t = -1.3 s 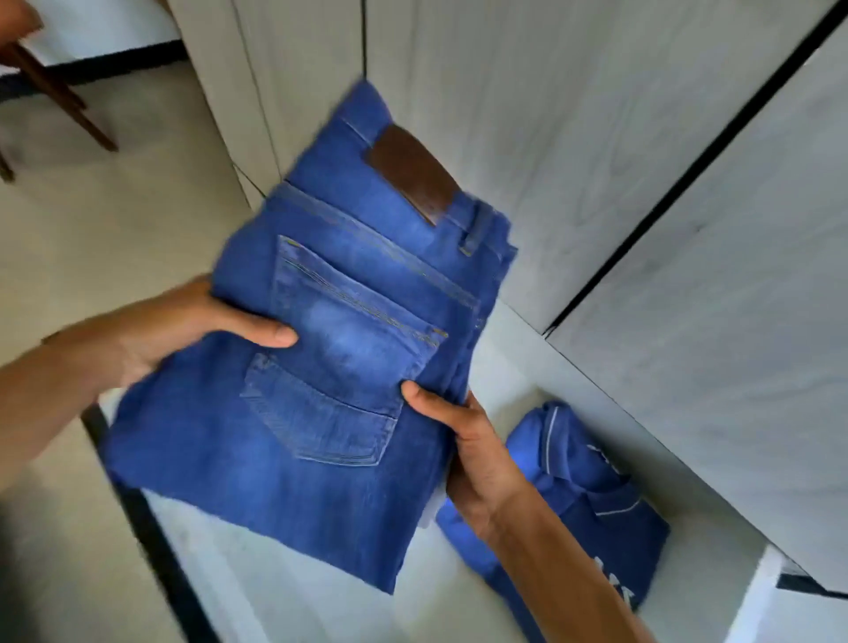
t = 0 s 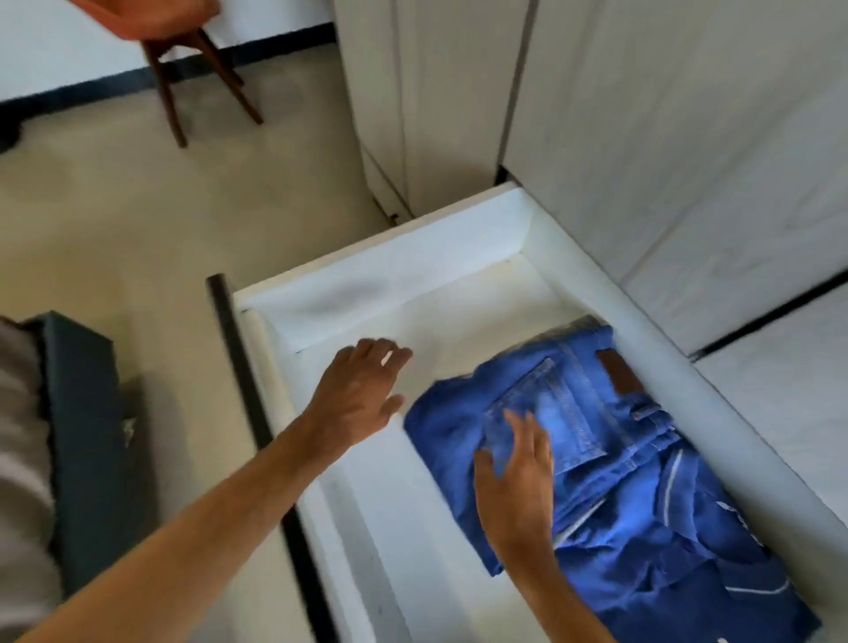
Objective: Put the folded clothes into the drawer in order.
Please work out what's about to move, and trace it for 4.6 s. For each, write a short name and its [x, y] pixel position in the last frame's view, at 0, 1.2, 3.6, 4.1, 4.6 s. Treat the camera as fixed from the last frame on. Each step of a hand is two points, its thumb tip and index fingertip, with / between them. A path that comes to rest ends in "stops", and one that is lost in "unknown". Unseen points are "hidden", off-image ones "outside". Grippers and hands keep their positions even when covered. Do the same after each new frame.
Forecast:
folded beige shorts: hidden outside [504, 255] [489, 258] [474, 252]
left hand: [396, 403]/[402, 352] outside [477, 252]/[500, 199] [490, 332]/[505, 294] [501, 341]/[497, 307]
right hand: [479, 446]/[506, 411] outside unknown

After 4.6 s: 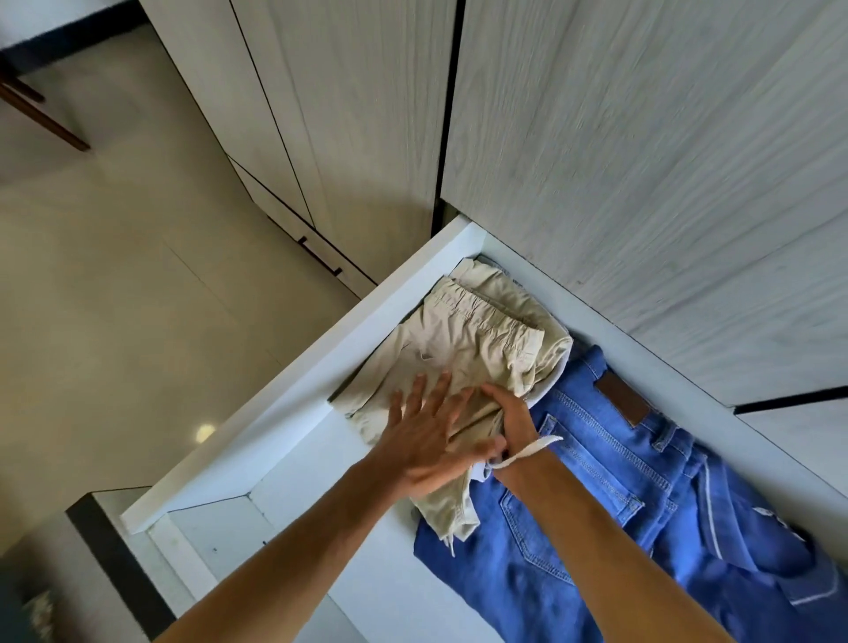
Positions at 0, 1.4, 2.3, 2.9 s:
folded beige shorts: [448, 378] [616, 400] stops
white wardrobe drawer with black handle: [424, 544] outside outside [706, 497]
left hand: [498, 441]/[469, 376] outside [446, 585]/[512, 521] [541, 514]/[584, 424]
right hand: [481, 384]/[466, 388] outside outside outside

